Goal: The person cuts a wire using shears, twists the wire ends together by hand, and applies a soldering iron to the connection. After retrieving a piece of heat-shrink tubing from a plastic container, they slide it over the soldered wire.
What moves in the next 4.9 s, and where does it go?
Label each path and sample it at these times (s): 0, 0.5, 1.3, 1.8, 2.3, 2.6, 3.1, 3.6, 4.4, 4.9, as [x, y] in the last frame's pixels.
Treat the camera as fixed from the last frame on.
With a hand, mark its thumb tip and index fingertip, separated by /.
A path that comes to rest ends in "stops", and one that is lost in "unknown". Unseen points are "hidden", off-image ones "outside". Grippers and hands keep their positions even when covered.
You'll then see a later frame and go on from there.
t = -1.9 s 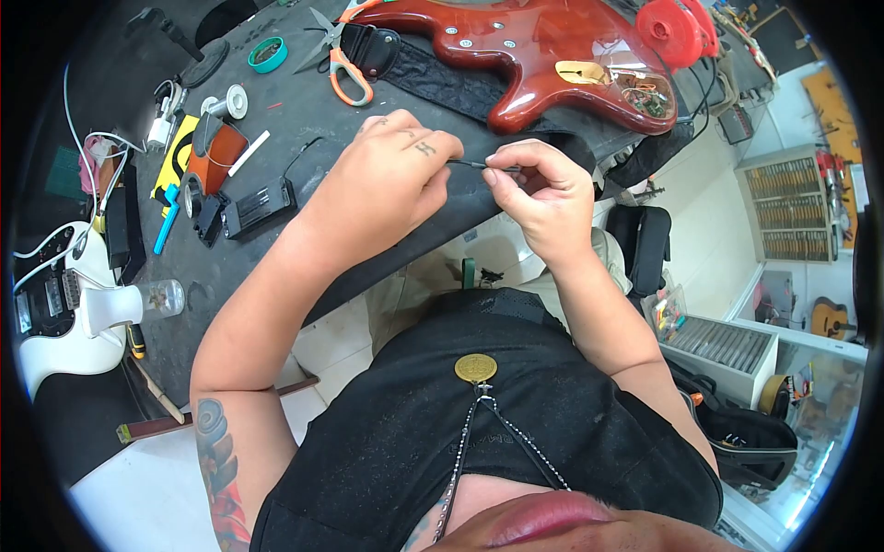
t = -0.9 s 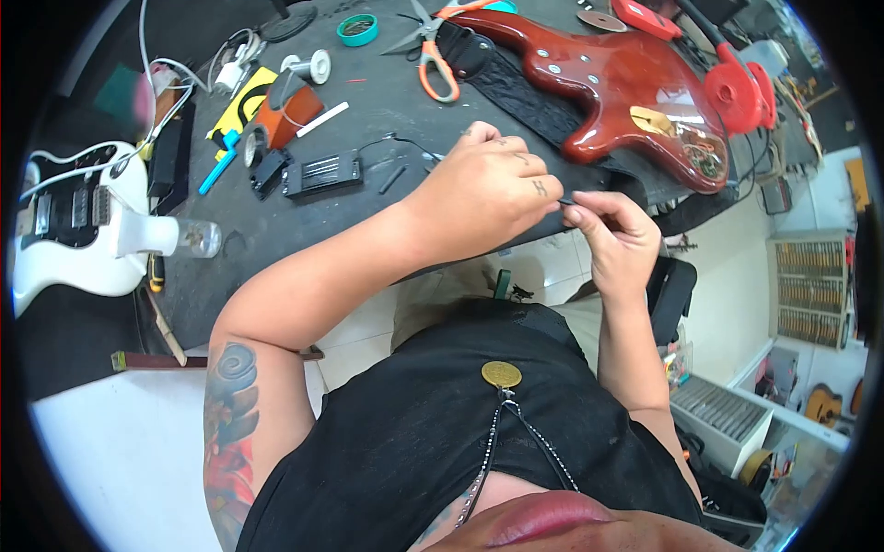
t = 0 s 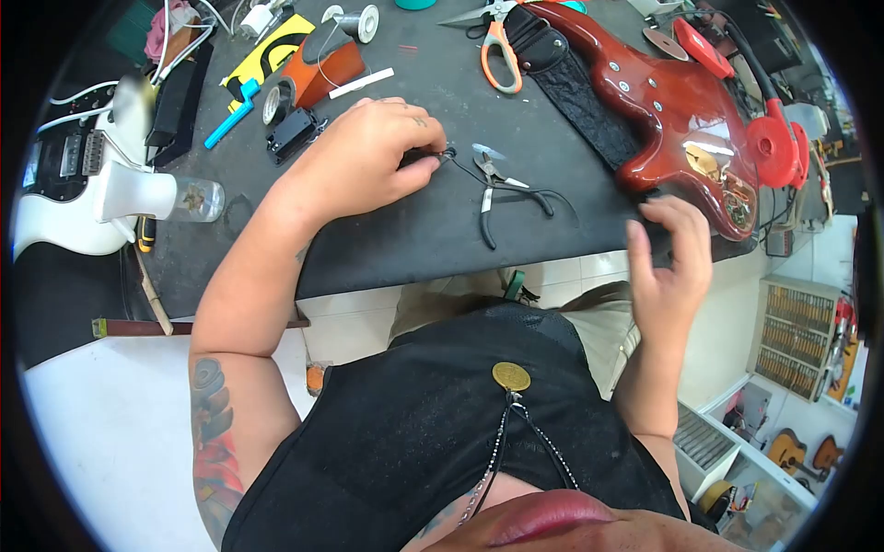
thin black wire: [508, 188] [475, 165] [462, 148] [459, 145] stops
left hand: [424, 161]/[429, 148] [431, 153]/[436, 140] [434, 145]/[437, 135] [438, 150]/[437, 149] [439, 151]/[441, 141] [437, 150]/[442, 138] [435, 143]/[447, 129] stops
right hand: [623, 228]/[638, 213] [503, 188]/[504, 173] [484, 160]/[488, 145] [478, 154]/[478, 142] [481, 156]/[481, 138] [468, 152]/[474, 137] [461, 152]/[476, 139] stops

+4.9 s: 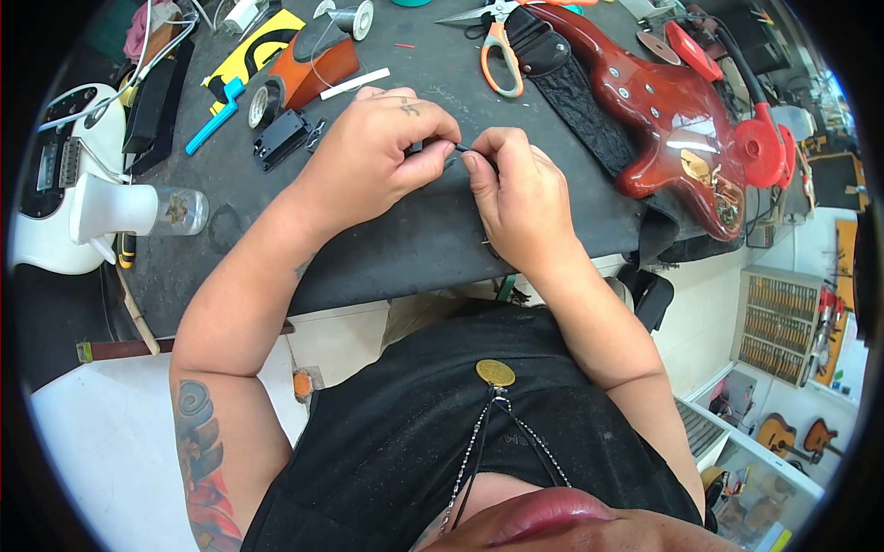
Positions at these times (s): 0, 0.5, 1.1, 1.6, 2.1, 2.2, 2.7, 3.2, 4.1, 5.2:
left hand: [440, 148]/[447, 139] [433, 151]/[455, 141] [438, 152]/[449, 139] [444, 157]/[450, 145] [441, 161]/[445, 149] [441, 161]/[444, 149] [439, 160]/[440, 147] [447, 171]/[453, 145] [438, 161]/[440, 151] [425, 157]/[431, 146]

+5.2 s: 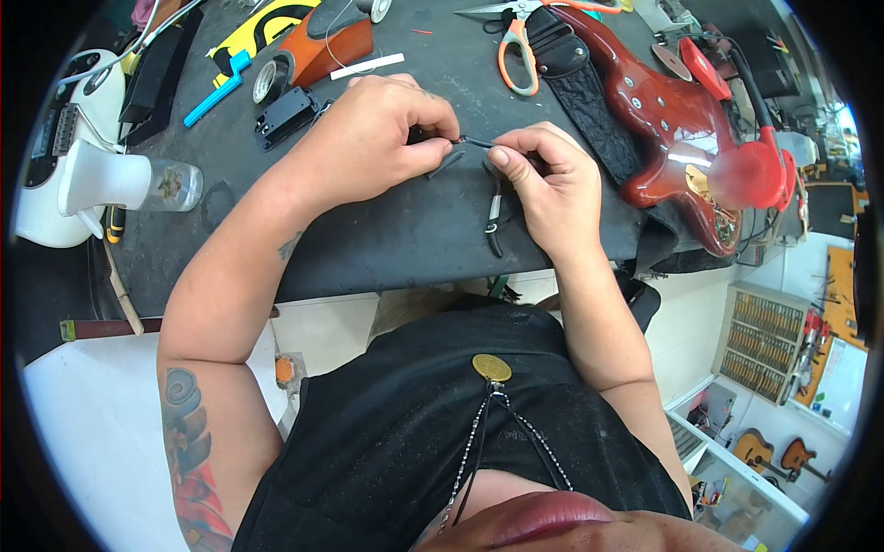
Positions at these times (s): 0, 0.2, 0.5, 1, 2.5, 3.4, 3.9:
left hand: [436, 147]/[442, 136] [436, 147]/[445, 137] [440, 148]/[450, 136] [455, 148]/[461, 133] [445, 144]/[448, 135] [447, 148]/[451, 136] [468, 154]/[471, 138]
right hand: [490, 155]/[499, 147] [486, 156]/[490, 148] [483, 158]/[486, 148] [484, 155]/[487, 147] [481, 153]/[479, 132] [475, 157]/[479, 134] [498, 157]/[508, 140]

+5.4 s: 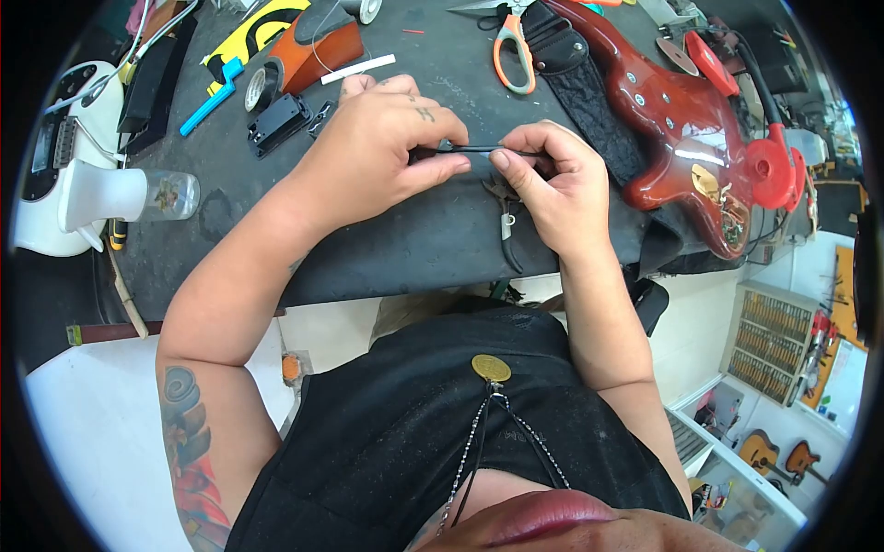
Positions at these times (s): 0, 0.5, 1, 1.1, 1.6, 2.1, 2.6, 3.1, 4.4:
left hand: [450, 164]/[451, 145] [451, 164]/[443, 148] [440, 154]/[433, 148] [440, 154]/[432, 148] [439, 157]/[433, 152] [437, 157]/[434, 150] [439, 154]/[431, 143] [438, 153]/[437, 133] [434, 183]/[442, 139]
right hand: [492, 160]/[504, 147] [473, 162]/[479, 140] [479, 162]/[493, 147] [478, 162]/[491, 147] [468, 164]/[477, 146] [454, 160]/[462, 142] [470, 166]/[481, 144] [483, 159]/[493, 134] [501, 156]/[509, 114]

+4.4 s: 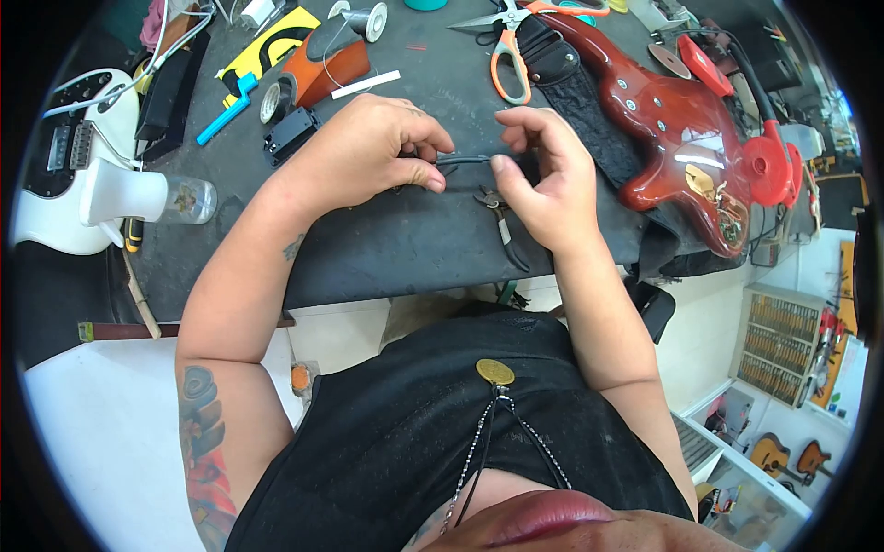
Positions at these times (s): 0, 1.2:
thin black wire: [445, 161] [526, 187]
black heat-shrink tubing: [468, 159] [454, 182]
left hand: [438, 190]/[444, 149] [407, 185]/[409, 132]
right hand: [499, 163]/[505, 124] [679, 523]/[706, 516]

